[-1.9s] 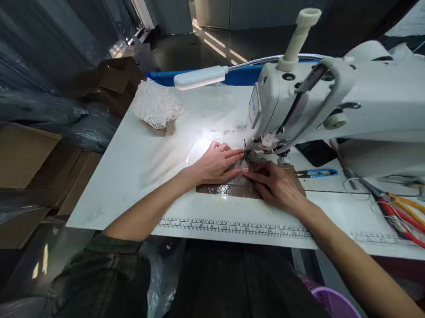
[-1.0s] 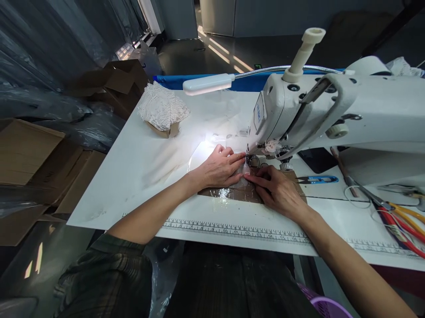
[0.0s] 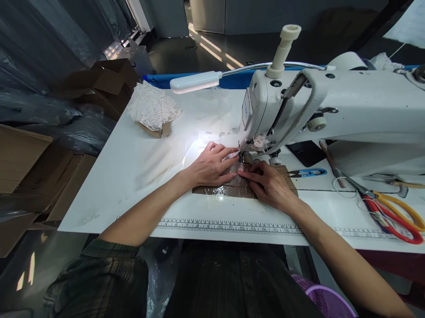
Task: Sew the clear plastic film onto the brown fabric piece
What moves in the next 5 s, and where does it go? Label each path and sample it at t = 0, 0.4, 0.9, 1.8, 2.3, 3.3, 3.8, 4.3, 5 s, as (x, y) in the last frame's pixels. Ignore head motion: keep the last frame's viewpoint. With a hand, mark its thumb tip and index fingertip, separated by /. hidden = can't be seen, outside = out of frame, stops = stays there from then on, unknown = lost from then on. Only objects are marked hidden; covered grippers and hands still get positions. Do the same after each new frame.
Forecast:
clear plastic film: (228, 177) (229, 177) (228, 177) (228, 176) (228, 175) (228, 170) (227, 168) (227, 166) (225, 149)
left hand: (236, 174)/(239, 162) (233, 186)/(239, 181) (235, 179)/(235, 180) (233, 186)/(236, 184) (233, 186)/(238, 183) (234, 180)/(238, 169) (235, 179)/(240, 163) (235, 181)/(239, 157) (227, 147)/(225, 138)
right hand: (250, 182)/(238, 175) (250, 182)/(239, 175) (250, 182)/(239, 173) (250, 182)/(239, 173) (251, 181)/(239, 173) (247, 175)/(241, 166) (258, 164)/(249, 167) (262, 169)/(263, 159) (263, 170)/(263, 163)

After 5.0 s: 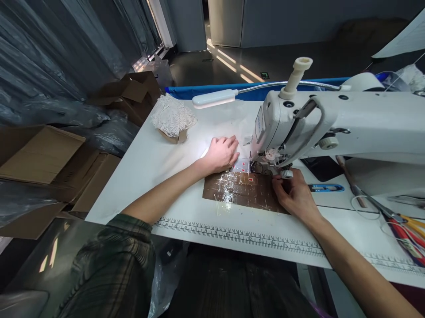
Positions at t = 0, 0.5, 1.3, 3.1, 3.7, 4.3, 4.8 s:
clear plastic film: hidden (172, 168) (191, 170) (236, 182) (244, 187) (238, 188) (229, 186)
left hand: (239, 155)/(237, 147) (182, 154)/(188, 145) (190, 167)/(193, 173) (238, 146)/(244, 144) (248, 200)/(253, 179) (245, 190)/(246, 180) (253, 209)/(256, 199)
right hand: (274, 181)/(274, 174) (269, 188)/(270, 186) (269, 187)/(267, 176) (260, 176)/(262, 190) (293, 219)/(291, 220) (256, 190)/(255, 186) (252, 176)/(259, 185)

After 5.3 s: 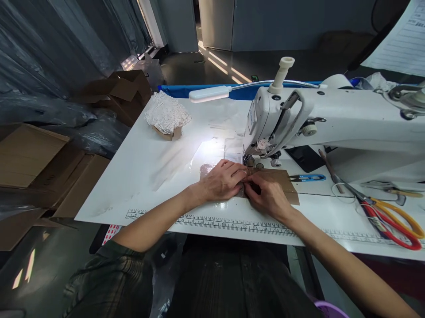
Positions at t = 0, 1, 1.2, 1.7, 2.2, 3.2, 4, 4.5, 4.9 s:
clear plastic film: (223, 179) (230, 180) stops
left hand: (242, 184)/(246, 178) (239, 178)/(240, 179) (240, 179)/(240, 180) (239, 181)/(237, 182) (239, 180)/(238, 182) (238, 175)/(239, 172) (242, 173)/(243, 167) stops
right hand: (248, 186)/(244, 184) (250, 178)/(241, 170) (252, 178)/(241, 170) (256, 175)/(247, 166) (257, 179)/(245, 171) (251, 186)/(241, 181) (252, 183)/(244, 176) stops

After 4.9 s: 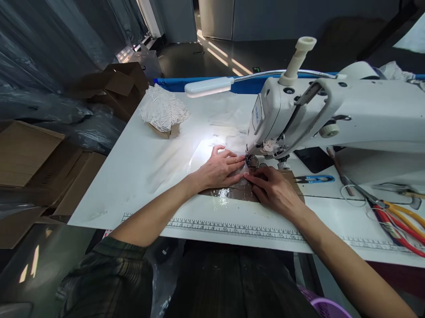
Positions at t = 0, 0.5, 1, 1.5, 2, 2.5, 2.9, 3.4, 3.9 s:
clear plastic film: (232, 181) (231, 181) (233, 182) (233, 178) (232, 177) (232, 175) (233, 172) stops
left hand: (243, 175)/(247, 167) (244, 176)/(246, 166) (239, 183)/(242, 184) (240, 186)/(239, 186) (239, 188)/(240, 182) (241, 183)/(244, 173) (244, 181)/(244, 170) (245, 181)/(244, 166) (244, 181)/(246, 161)
right hand: (254, 186)/(246, 178) (254, 185)/(245, 178) (255, 184)/(245, 177) (255, 185)/(244, 176) (254, 181)/(246, 173) (254, 179)/(247, 170) (253, 177)/(247, 170) (266, 165)/(262, 173) unknown

